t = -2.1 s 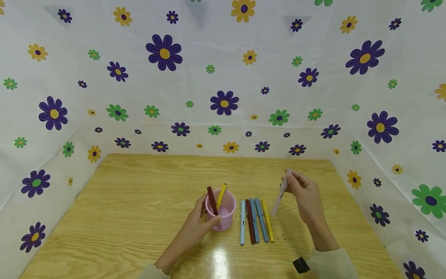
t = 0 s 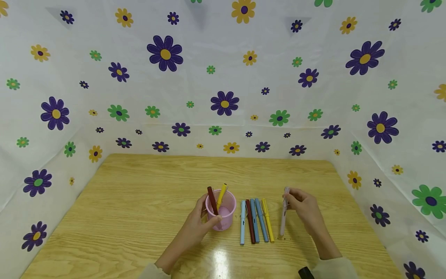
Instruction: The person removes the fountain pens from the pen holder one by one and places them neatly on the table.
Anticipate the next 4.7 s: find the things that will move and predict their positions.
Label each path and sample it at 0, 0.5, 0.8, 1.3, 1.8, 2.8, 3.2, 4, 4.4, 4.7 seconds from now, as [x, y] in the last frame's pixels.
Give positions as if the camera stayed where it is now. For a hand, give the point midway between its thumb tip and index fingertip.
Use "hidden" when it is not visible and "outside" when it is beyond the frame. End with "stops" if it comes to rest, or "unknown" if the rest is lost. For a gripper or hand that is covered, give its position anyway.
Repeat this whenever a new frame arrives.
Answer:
pale pinkish-gray fountain pen: [284, 212] [283, 216] [282, 216] [280, 218] [280, 219] [277, 220] [273, 219] stops
right hand: [284, 190] [283, 194] [281, 196] [279, 198] [276, 198] [273, 200] [274, 200] [270, 189] [258, 184] [244, 183]

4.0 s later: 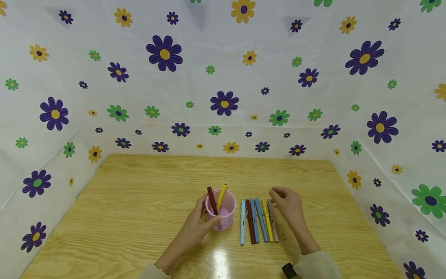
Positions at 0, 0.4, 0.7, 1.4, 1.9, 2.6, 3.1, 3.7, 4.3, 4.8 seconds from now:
yellow fountain pen: [220, 198] [220, 198] [220, 198] [220, 198] [220, 198] [231, 184] [244, 177] [256, 178] [262, 183] [267, 190]
right hand: [270, 189] [258, 184] [244, 183] [227, 186] [223, 189] [237, 172] [253, 162] [264, 162] [269, 166] [274, 171]

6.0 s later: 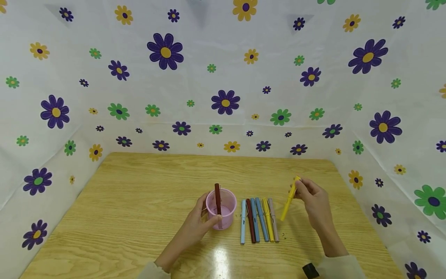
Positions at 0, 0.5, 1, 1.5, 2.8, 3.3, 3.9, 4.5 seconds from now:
yellow fountain pen: [290, 198] [291, 204] [287, 213] [286, 216] [283, 221] [282, 222] [282, 223] [278, 220]
right hand: [293, 179] [293, 183] [287, 191] [286, 194] [281, 200] [279, 202] [278, 202] [281, 197]

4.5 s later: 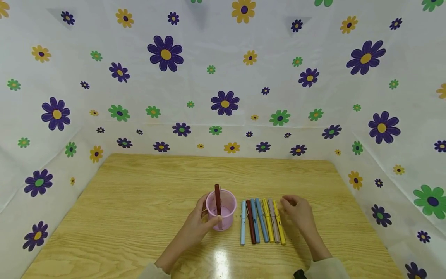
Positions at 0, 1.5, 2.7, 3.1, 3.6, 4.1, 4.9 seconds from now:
dark red fountain pen: [218, 201] [218, 201] [218, 202] [218, 201] [223, 191] [227, 183] [239, 180]
right hand: [281, 197] [248, 180] [216, 187] [217, 188] [223, 179] [230, 169] [244, 162]

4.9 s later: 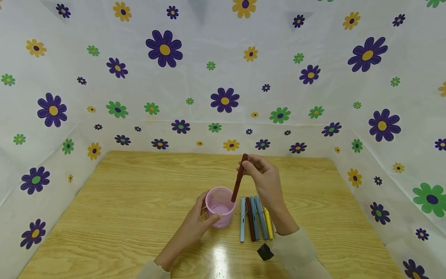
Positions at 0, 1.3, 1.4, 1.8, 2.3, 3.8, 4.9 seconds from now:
dark red fountain pen: [239, 178] [274, 189] [277, 190] [284, 191] [292, 195] [291, 217] [286, 219]
right hand: [244, 160] [277, 168] [279, 169] [286, 171] [293, 175] [287, 194] [281, 199]

